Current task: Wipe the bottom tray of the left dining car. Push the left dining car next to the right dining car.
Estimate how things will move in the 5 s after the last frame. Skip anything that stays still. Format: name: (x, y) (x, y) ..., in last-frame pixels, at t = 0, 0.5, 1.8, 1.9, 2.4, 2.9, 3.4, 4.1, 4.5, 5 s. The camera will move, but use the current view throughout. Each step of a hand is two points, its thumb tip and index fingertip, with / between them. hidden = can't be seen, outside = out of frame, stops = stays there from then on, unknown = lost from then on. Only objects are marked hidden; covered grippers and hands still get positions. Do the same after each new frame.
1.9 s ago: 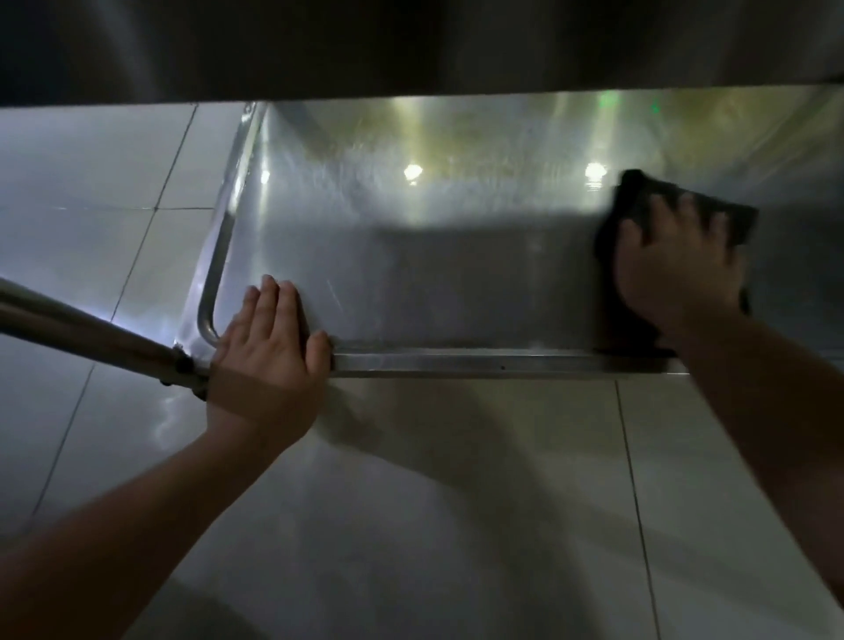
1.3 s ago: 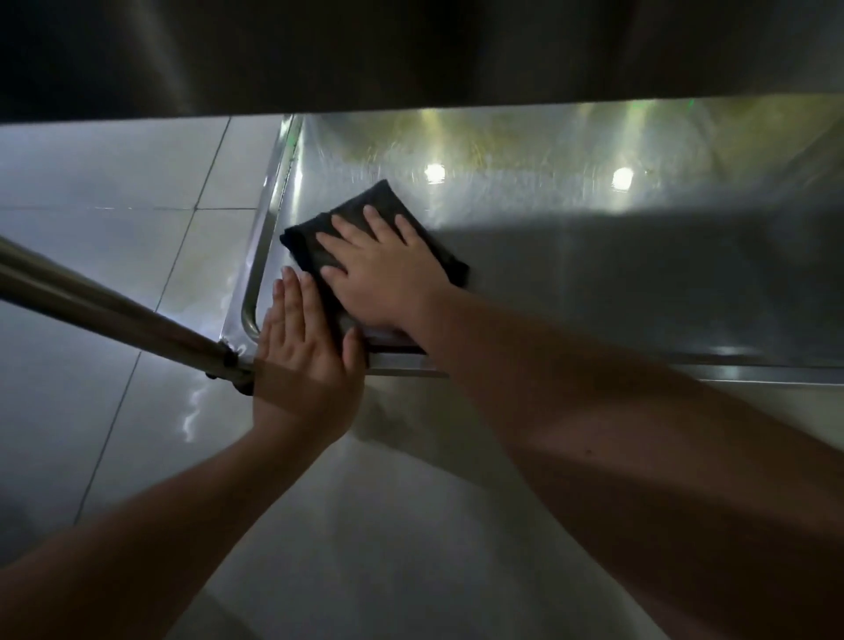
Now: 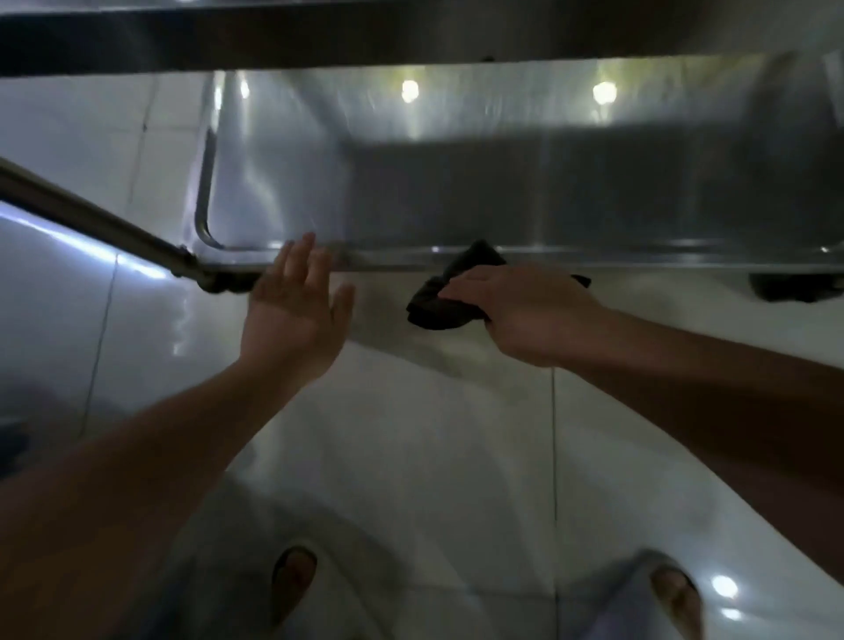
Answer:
black folded cleaning cloth: (475, 286) (684, 601) hidden hidden hidden hidden hidden hidden hidden hidden
left hand: (346, 287)/(326, 251) (404, 629)/(364, 500) unknown
right hand: (497, 312)/(433, 282) outside/(622, 528) unknown

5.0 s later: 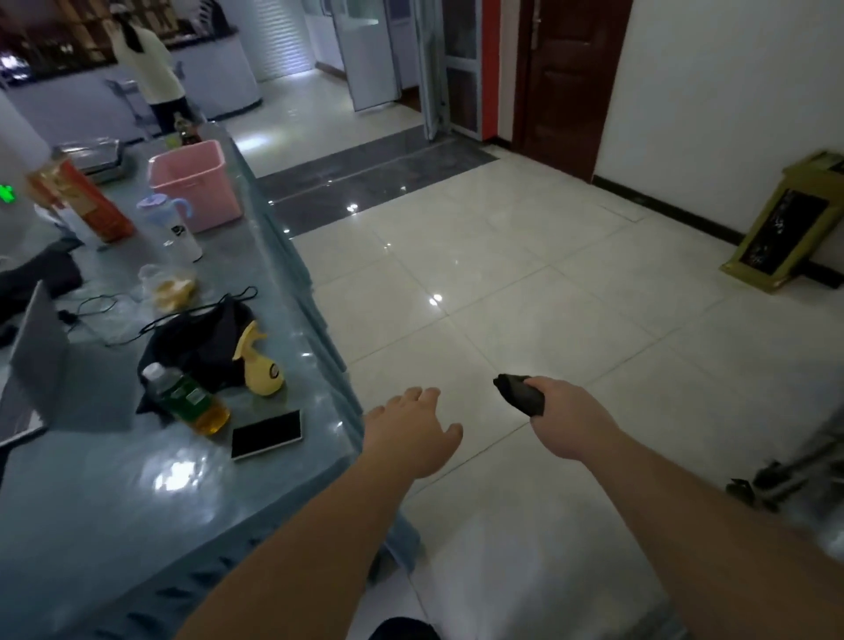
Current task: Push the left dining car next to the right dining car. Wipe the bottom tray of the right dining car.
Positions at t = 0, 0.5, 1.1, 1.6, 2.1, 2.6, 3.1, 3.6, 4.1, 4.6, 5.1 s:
black folded cleaning cloth: (524, 396) (592, 343) (764, 364) outside (837, 393) (765, 441) (709, 499) (721, 543) (754, 555) (777, 537) (792, 535)
left hand: (458, 419)/(434, 384) (526, 320)/(522, 301) (690, 307)/(689, 293) (830, 309)/(838, 300) outside (793, 384)/(821, 399) (735, 453)/(757, 470) (731, 511)/(754, 528) (739, 521)/(764, 539) (740, 487)/(758, 499) (803, 504)/(802, 504)
right hand: (541, 414)/(521, 392) (598, 358)/(592, 341) (764, 377)/(760, 364) outside (824, 388)/(835, 393) (752, 436)/(760, 442) (701, 492)/(717, 512) (709, 540)/(735, 555) (741, 551)/(767, 563) (762, 536)/(793, 546) (791, 513)/(812, 523)

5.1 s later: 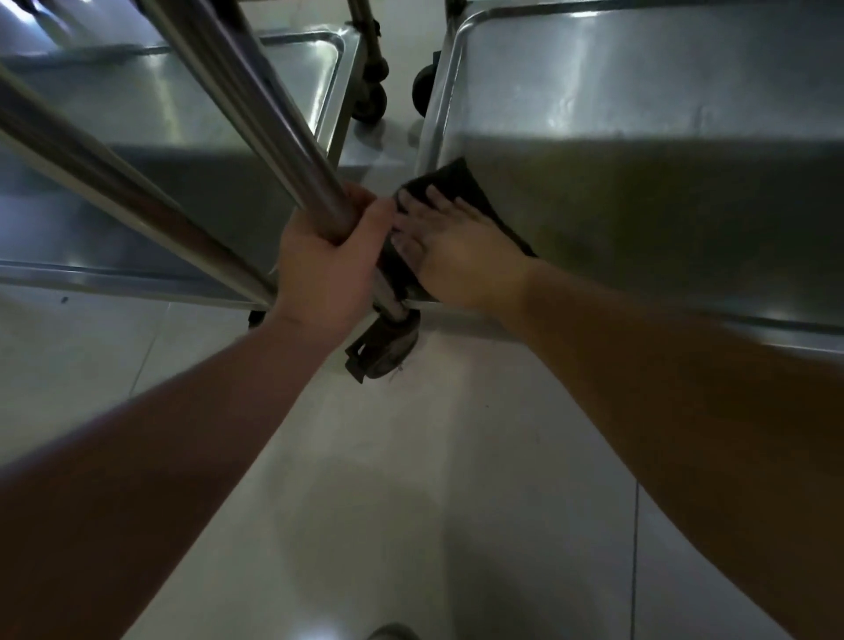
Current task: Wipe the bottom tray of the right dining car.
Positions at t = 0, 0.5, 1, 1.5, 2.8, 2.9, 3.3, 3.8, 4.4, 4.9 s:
black folded cleaning cloth: (448, 227) (536, 150) (517, 111) (482, 143) (680, 291) (731, 300) outside outside outside outside
left hand: (383, 206)/(375, 217) (381, 228)/(371, 236) (376, 231)/(368, 236) (379, 232)/(372, 240) (498, 371)/(476, 347) (543, 380)/(529, 337) (676, 390)/(703, 293) outside outside outside
right hand: (397, 245)/(385, 211) (491, 154)/(499, 121) (474, 112)/(481, 84) (443, 157)/(447, 109) (640, 344)/(613, 279) (684, 351)/(654, 283) outside/(826, 300) outside outside outside

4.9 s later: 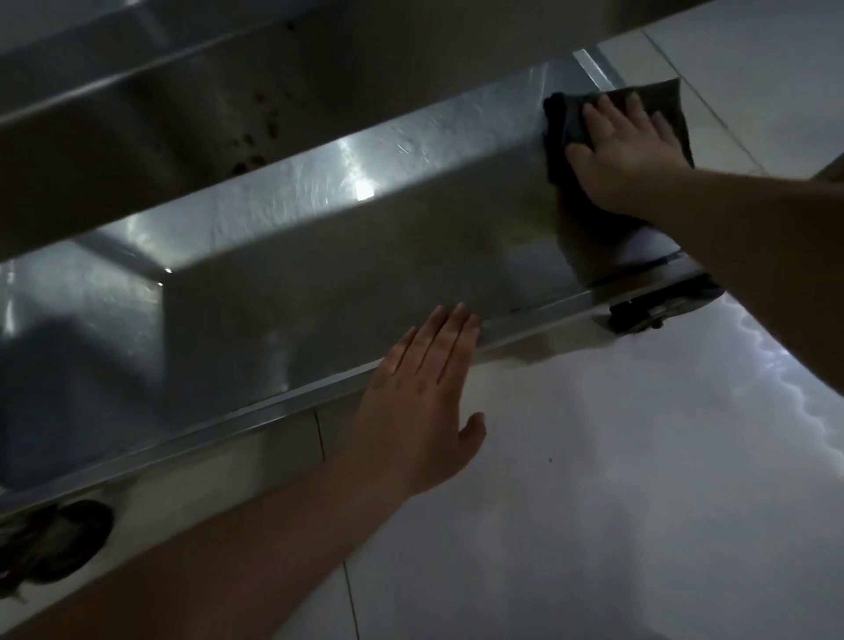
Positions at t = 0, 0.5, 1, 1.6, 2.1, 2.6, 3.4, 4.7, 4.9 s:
black folded cleaning cloth: (617, 145) (627, 154) (463, 243) (526, 153) (473, 160) (562, 192) (427, 218) (222, 244) (116, 352)
left hand: (477, 410)/(465, 315) (477, 415)/(466, 318) (476, 419)/(464, 318) (477, 418)/(467, 315) (475, 424)/(466, 320) (378, 454)/(387, 354) (72, 406)/(44, 373) (65, 410)/(39, 377) (52, 409)/(16, 381)
right hand: (568, 145)/(584, 108) (588, 162)/(596, 114) (432, 263)/(404, 228) (498, 166)/(490, 129) (435, 163)/(441, 131) (522, 179)/(535, 144) (389, 211)/(418, 180) (170, 251)/(198, 215) (67, 383)/(68, 340)

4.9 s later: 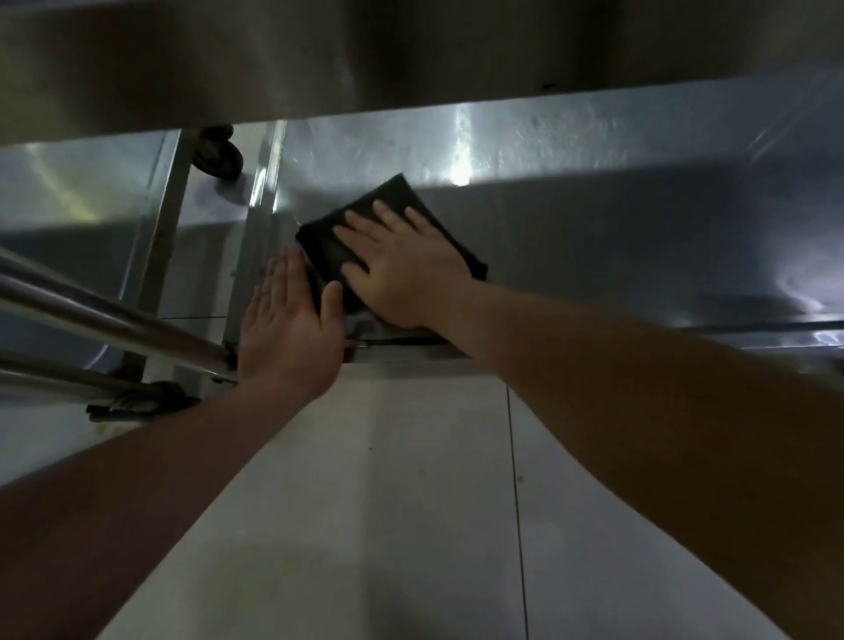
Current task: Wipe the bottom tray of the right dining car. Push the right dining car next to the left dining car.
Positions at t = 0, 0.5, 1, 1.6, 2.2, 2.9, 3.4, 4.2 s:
black folded cleaning cloth: (386, 248) (611, 274) outside (550, 319) outside hidden hidden hidden
left hand: (331, 283)/(289, 248) (360, 290)/(327, 258) (543, 339)/(517, 276) (456, 330)/(444, 278) outside/(466, 620) unknown
right hand: (349, 263)/(342, 224) (578, 296)/(558, 245) (819, 242)/(839, 210) (510, 377)/(472, 317) outside unknown

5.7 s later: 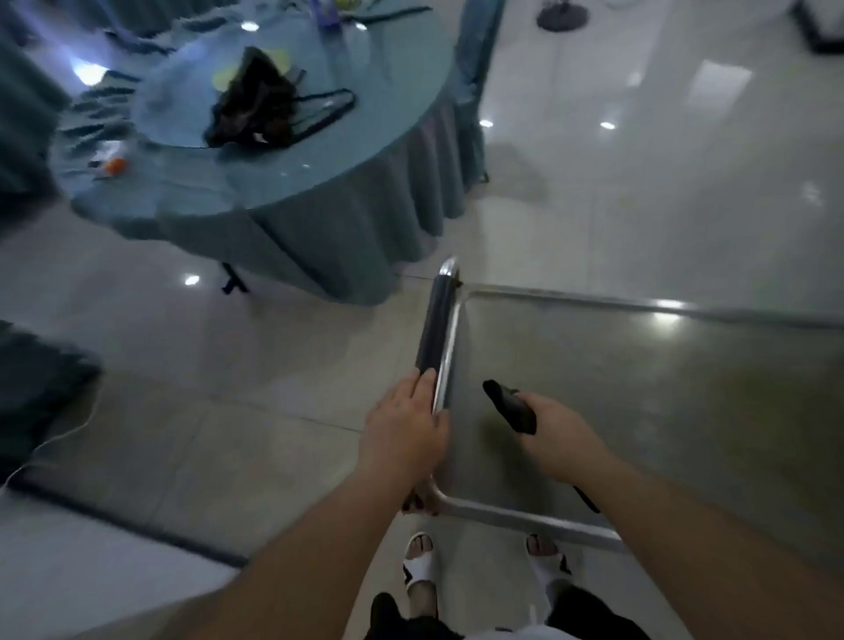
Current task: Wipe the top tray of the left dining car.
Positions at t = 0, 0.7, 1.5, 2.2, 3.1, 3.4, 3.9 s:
black folded cleaning cloth: (518, 414) (464, 481) (486, 326) (526, 384) (560, 493) (579, 430) (579, 325)
left hand: (445, 404)/(429, 362) (474, 344)/(462, 305) (465, 338)/(454, 306) (467, 338)/(455, 305) (478, 343)/(463, 309) (476, 339)/(461, 307) (475, 335)/(462, 304)
right hand: (518, 429)/(506, 409) (421, 482)/(431, 456) (454, 336)/(465, 307) (494, 388)/(509, 361) (523, 508)/(536, 465) (545, 428)/(561, 399) (547, 325)/(565, 305)

